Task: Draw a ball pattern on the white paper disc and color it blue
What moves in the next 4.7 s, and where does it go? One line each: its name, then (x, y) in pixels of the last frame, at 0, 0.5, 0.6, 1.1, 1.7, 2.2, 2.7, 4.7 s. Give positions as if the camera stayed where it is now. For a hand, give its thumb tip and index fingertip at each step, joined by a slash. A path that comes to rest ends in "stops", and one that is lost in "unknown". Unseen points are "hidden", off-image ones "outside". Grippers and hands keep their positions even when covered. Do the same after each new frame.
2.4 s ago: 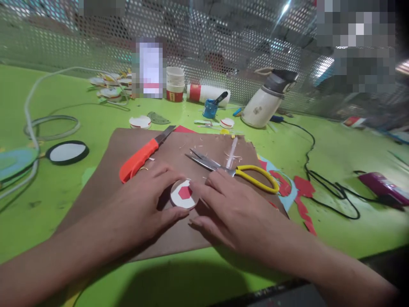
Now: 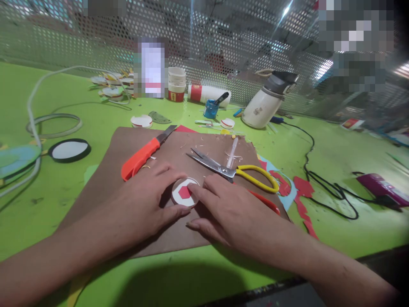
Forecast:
left hand: (192, 199)/(185, 193) (192, 199)/(184, 195) (192, 200)/(185, 193) (192, 201)/(187, 192) (194, 200)/(187, 195) (192, 200)/(186, 193) (192, 201)/(186, 193) (190, 198)/(185, 170)
right hand: (185, 224)/(193, 204) (185, 222)/(194, 204) (185, 221)/(193, 203) (184, 224)/(191, 203) (186, 227)/(190, 205) (185, 228)/(187, 199) (184, 226)/(189, 202) (184, 237)/(187, 201)

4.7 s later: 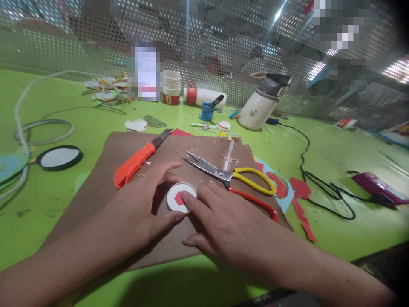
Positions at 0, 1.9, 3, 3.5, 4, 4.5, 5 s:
right hand: (180, 245)/(183, 207) (179, 243)/(182, 205) (197, 228)/(187, 214) (196, 229)/(189, 214) (196, 227)/(195, 217) (197, 227)/(192, 216) (196, 231)/(193, 219)

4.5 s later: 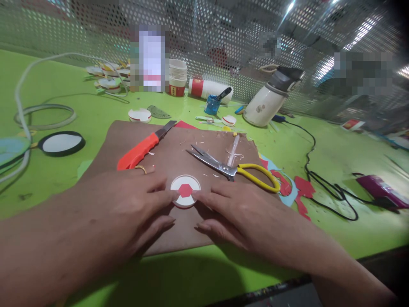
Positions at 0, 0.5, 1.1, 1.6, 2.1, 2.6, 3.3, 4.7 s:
left hand: (168, 206)/(171, 210) (169, 210)/(168, 213) (168, 208)/(168, 212) (171, 207)/(173, 213) (169, 209)/(170, 214) (170, 207)/(170, 215) (177, 194)/(170, 202) (180, 196)/(178, 206)
right hand: (199, 220)/(194, 208) (198, 224)/(195, 212) (198, 219)/(196, 213) (194, 217)/(198, 210) (195, 219)/(193, 207) (198, 216)/(194, 204) (196, 215)/(198, 205) (189, 225)/(191, 206)

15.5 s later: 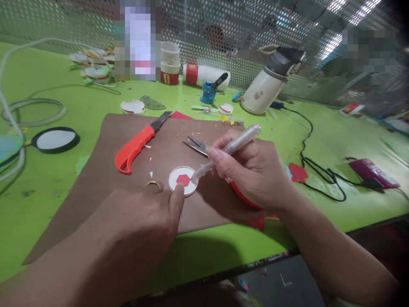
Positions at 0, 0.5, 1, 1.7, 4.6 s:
translucent silver pen: (226, 152) (227, 152) (227, 151) (229, 151) (219, 204)
left hand: (158, 207)/(173, 205) (157, 207)/(170, 205) (157, 209)/(173, 208) (160, 203)/(171, 203) (169, 179)/(179, 192)
right hand: (191, 151)/(218, 171) (192, 150)/(220, 172) (193, 153)/(216, 171) (195, 151)/(218, 173) (192, 198)/(189, 205)

